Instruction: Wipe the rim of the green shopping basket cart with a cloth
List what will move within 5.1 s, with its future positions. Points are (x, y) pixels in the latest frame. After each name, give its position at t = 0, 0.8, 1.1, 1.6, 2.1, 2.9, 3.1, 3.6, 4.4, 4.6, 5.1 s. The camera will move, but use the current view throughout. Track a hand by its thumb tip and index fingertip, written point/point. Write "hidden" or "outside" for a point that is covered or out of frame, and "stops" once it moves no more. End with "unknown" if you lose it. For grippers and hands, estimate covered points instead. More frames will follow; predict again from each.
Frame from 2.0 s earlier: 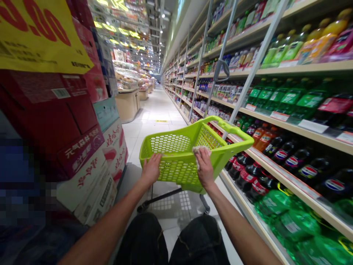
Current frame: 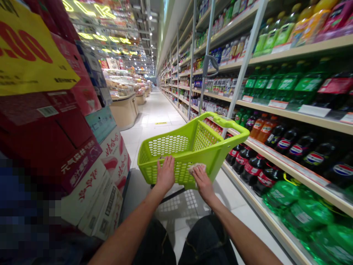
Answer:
green shopping cart: (186, 155) (184, 152) (183, 152) (183, 151) (185, 151) (188, 142) (188, 143) (188, 143) (192, 143) (192, 143) (189, 143)
white wiping cloth: (196, 169) (221, 160) (224, 141) (213, 141) (205, 142) (182, 151) (194, 147) (194, 157) (194, 162) (196, 163) (194, 181)
left hand: (170, 173)/(175, 157) (180, 170)/(185, 157) (180, 170)/(184, 155) (171, 172)/(176, 156) (160, 173)/(163, 156) (159, 177)/(161, 160) (157, 178)/(160, 162) (164, 172)/(170, 159) (169, 172)/(177, 162) (168, 172)/(178, 162) (174, 171)/(183, 162)
right hand: (197, 176)/(190, 170) (225, 167)/(217, 159) (224, 149)/(216, 142) (222, 145)/(215, 141) (209, 148)/(201, 142) (185, 157)/(178, 153) (191, 154)/(185, 149) (195, 167)/(186, 159) (195, 172)/(188, 162) (196, 172)/(190, 161) (196, 185)/(189, 178)

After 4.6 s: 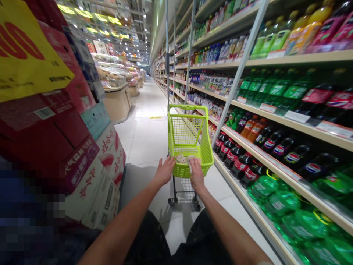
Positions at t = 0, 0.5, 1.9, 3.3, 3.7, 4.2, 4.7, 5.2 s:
white wiping cloth: (192, 162) (190, 178) (200, 166) (196, 161) (201, 161) (193, 163) (191, 162) (198, 162)
left hand: (167, 171)/(176, 161) (172, 170)/(181, 161) (169, 174)/(175, 161) (171, 174)/(177, 161) (171, 175)/(177, 162) (175, 177)/(182, 164) stops
right hand: (193, 171)/(187, 160) (192, 182)/(185, 176) (203, 177)/(198, 169) (198, 167)/(192, 163) (201, 168)/(195, 162) (195, 171)/(190, 165) (197, 171)/(190, 165) (201, 171)/(194, 164)

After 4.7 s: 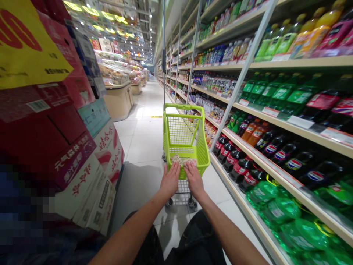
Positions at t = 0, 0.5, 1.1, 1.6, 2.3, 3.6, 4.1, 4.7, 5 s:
green shopping cart: (185, 144) (186, 143) (187, 143) (189, 144) (186, 144) (169, 147) stops
white wiping cloth: (189, 163) (196, 164) (202, 163) (193, 165) (210, 162) (209, 155) (183, 150) (164, 145) (177, 149)
left hand: (174, 180)/(180, 166) (172, 179)/(177, 166) (171, 178)/(177, 164) (173, 175)/(179, 163) (192, 179)/(196, 167) (155, 157)/(162, 144) (138, 155)/(144, 141) (136, 153)/(142, 140) (140, 154)/(145, 141)
right hand: (194, 173)/(188, 166) (198, 173)/(192, 165) (203, 175)/(196, 165) (198, 176)/(191, 167) (212, 172)/(206, 162) (205, 160)/(201, 151) (183, 156)/(178, 147) (164, 150)/(159, 143) (174, 153)/(170, 146)

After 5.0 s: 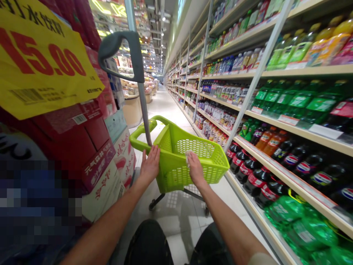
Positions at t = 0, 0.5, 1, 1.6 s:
white wiping cloth: (190, 157) (223, 164) (216, 162) (219, 168)
left hand: (155, 161)/(160, 149) (168, 165)/(174, 154) (178, 169)/(184, 158) (180, 172)/(186, 162)
right hand: (187, 161)/(182, 153) (219, 172)/(214, 163) (222, 171)/(217, 162) (222, 182)/(216, 172)

